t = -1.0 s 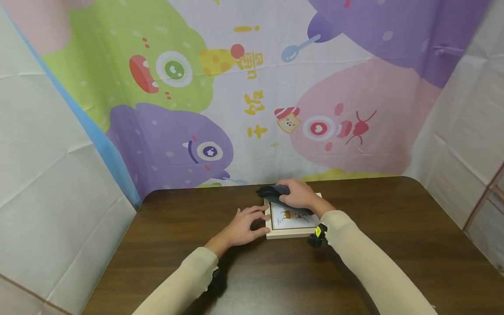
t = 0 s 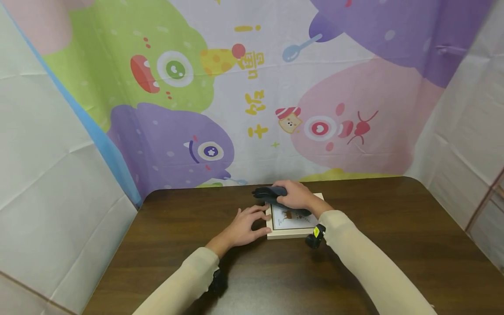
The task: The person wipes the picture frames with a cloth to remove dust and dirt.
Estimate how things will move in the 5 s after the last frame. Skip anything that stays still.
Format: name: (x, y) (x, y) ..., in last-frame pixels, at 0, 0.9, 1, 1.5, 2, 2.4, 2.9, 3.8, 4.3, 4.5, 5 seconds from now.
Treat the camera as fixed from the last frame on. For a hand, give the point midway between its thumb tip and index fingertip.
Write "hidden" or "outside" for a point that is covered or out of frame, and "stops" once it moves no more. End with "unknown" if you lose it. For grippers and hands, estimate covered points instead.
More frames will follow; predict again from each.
dark gray cloth: (271, 194) (294, 192) (298, 191) (303, 190) (304, 181) (304, 183) (302, 186) (294, 189) (283, 190) (278, 189) (268, 191)
right hand: (270, 192) (291, 189) (294, 189) (300, 185) (302, 176) (302, 178) (300, 182) (293, 186) (283, 187) (278, 187) (268, 188)

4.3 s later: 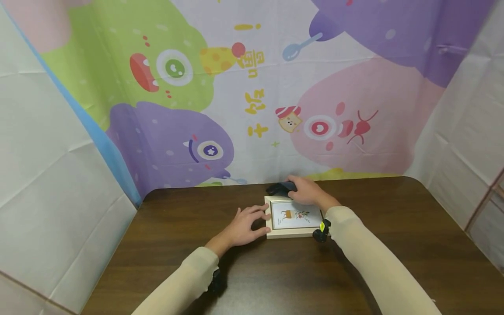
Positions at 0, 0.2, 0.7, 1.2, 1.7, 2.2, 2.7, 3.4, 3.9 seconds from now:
dark gray cloth: (283, 189) (278, 188) (268, 190) (268, 191) (273, 190) (285, 189) (301, 188) (299, 190) (288, 191)
right hand: (283, 186) (277, 186) (267, 188) (268, 189) (274, 189) (284, 187) (299, 186) (297, 189) (284, 192)

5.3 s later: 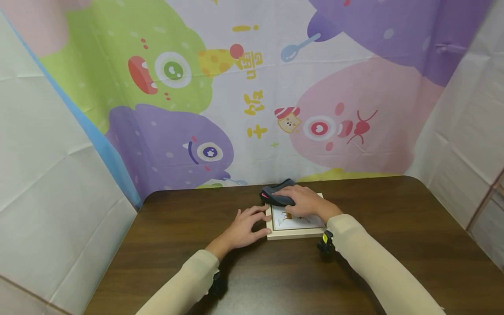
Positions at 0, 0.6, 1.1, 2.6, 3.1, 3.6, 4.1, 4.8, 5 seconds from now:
dark gray cloth: (278, 194) (285, 192) (302, 191) (315, 183) (319, 187) (324, 192) (330, 194) (333, 197) (334, 198)
right hand: (275, 199) (283, 195) (300, 193) (313, 179) (316, 185) (322, 190) (328, 193) (332, 195) (332, 196)

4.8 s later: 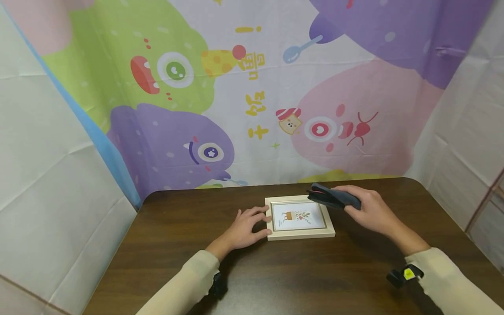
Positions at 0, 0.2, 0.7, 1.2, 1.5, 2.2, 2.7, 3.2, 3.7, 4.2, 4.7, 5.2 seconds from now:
dark gray cloth: (334, 198) (335, 199) (332, 209) (327, 219) (320, 231) (304, 258) (308, 262) (309, 263) stops
left hand: (268, 223) (268, 223) (268, 222) (269, 223) (268, 223) (268, 222) (268, 224) (269, 221) (266, 221) (262, 224) (261, 232) (266, 243)
right hand: (332, 196) (333, 197) (330, 207) (326, 217) (318, 229) (300, 263) (296, 277) (295, 278) (298, 269) (302, 258) (309, 246) (311, 232)

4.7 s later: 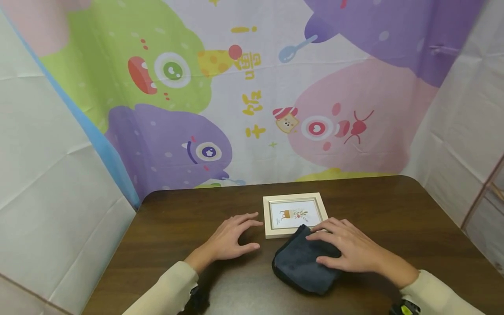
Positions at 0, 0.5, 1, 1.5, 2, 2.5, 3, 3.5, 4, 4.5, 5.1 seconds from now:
left hand: (259, 231) (264, 241) (270, 255) (277, 264) (289, 274) (300, 278) (304, 274) (305, 271) (303, 266) (305, 264) (307, 262)
right hand: (306, 244) (308, 230) (314, 219) (315, 211) stops

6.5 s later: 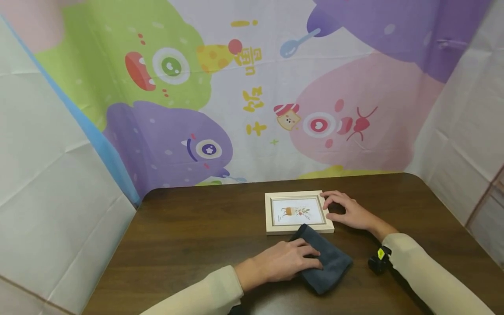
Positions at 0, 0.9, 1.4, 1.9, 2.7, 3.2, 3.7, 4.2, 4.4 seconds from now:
dark gray cloth: (317, 259) (315, 262) (304, 250) (290, 235) (266, 206) (261, 196) (264, 197) stops
left hand: (309, 260) (303, 255) (293, 240) (278, 228) (256, 204) (255, 194) (257, 193) (259, 202) (260, 203)

